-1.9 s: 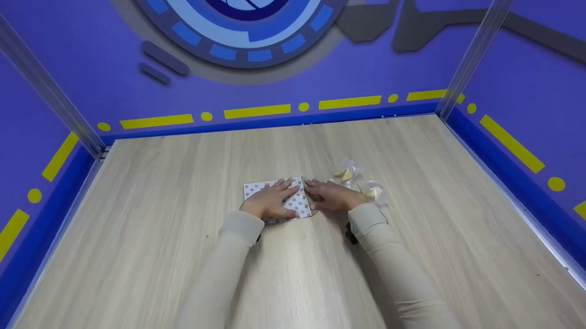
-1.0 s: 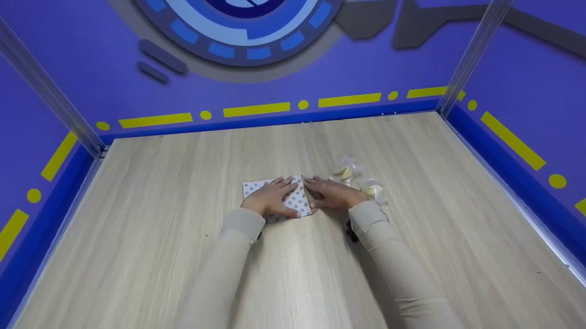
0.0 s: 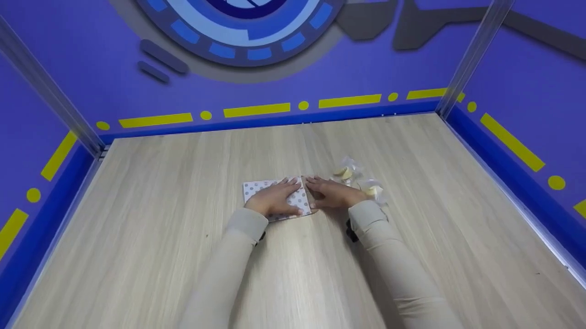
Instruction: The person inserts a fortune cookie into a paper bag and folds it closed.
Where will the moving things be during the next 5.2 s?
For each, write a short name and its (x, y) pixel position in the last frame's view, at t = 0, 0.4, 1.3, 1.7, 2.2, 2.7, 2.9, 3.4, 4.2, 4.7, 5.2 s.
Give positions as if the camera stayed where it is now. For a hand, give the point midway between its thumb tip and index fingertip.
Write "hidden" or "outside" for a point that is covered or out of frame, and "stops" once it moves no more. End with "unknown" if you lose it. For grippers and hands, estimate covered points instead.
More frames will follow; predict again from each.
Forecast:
white polka-dot paper bag: (278, 198) (278, 198) (279, 198) (279, 198) (279, 198) (279, 198) (279, 199) (276, 201) (268, 203) (263, 206) (262, 207)
left hand: (305, 200) (304, 197) (308, 200) (306, 200) (304, 198) (301, 200) (300, 202) (297, 203) (288, 207) (283, 209) (282, 210)
right hand: (311, 197) (312, 197) (311, 197) (311, 197) (311, 197) (312, 199) (311, 200) (311, 202) (325, 183) (345, 172) (363, 162)

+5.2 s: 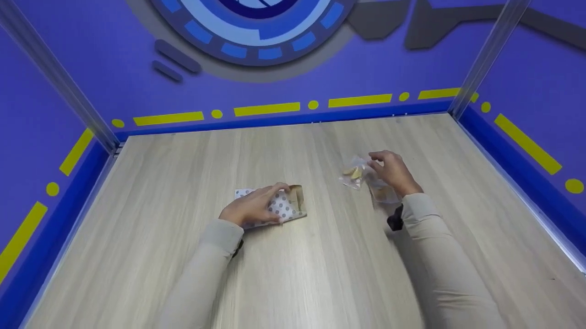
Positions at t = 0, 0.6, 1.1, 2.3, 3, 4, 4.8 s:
fortune cookie in clear wrapper: (355, 173) (355, 173) (354, 174) (343, 170) (326, 182) (308, 194) (306, 197)
right hand: (372, 162) (374, 167) (372, 173) (363, 169) (345, 184) (326, 197) (323, 197)

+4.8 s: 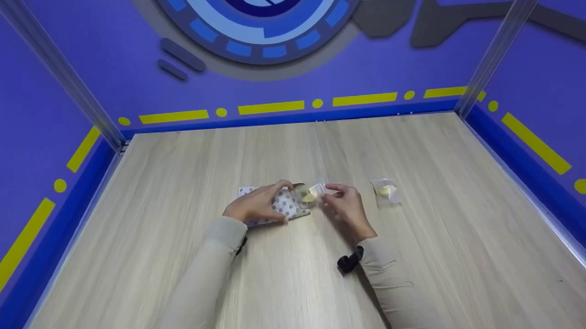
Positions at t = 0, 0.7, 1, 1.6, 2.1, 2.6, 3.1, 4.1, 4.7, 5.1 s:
fortune cookie in clear wrapper: (309, 196) (304, 199) (302, 199) (300, 199) (298, 199) (297, 198) hidden hidden hidden hidden
right hand: (327, 195) (320, 199) (315, 201) (310, 201) (304, 203) (310, 191) (316, 180) (304, 180) (312, 179) (328, 175)

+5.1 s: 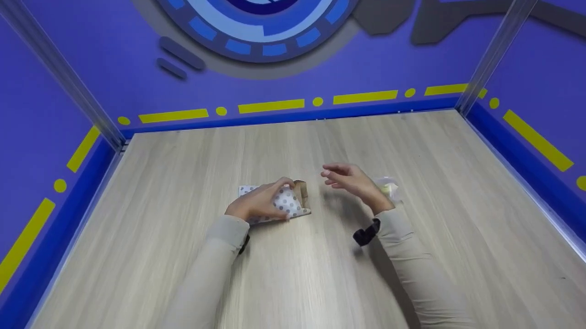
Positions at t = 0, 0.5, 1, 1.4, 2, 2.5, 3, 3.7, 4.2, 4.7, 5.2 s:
fortune cookie in clear wrapper: (387, 189) (387, 189) (387, 189) (387, 189) (387, 189) (383, 189) (379, 190) (376, 184) (374, 184) (370, 178) (355, 178)
right hand: (328, 173) (353, 169) (375, 176) (388, 180) (395, 187) (393, 190) (389, 189) (388, 180) (387, 180) (382, 173) (369, 171)

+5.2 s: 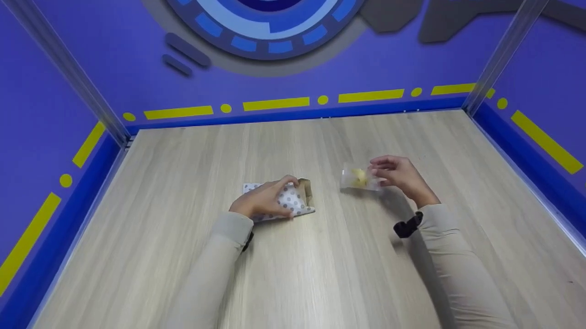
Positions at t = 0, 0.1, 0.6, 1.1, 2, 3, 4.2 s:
fortune cookie in clear wrapper: (360, 177) (356, 178) (339, 181) (329, 186) (316, 190) (308, 190) hidden
right hand: (374, 171) (370, 172) (353, 175) (345, 179) (331, 185) (317, 185) (305, 191)

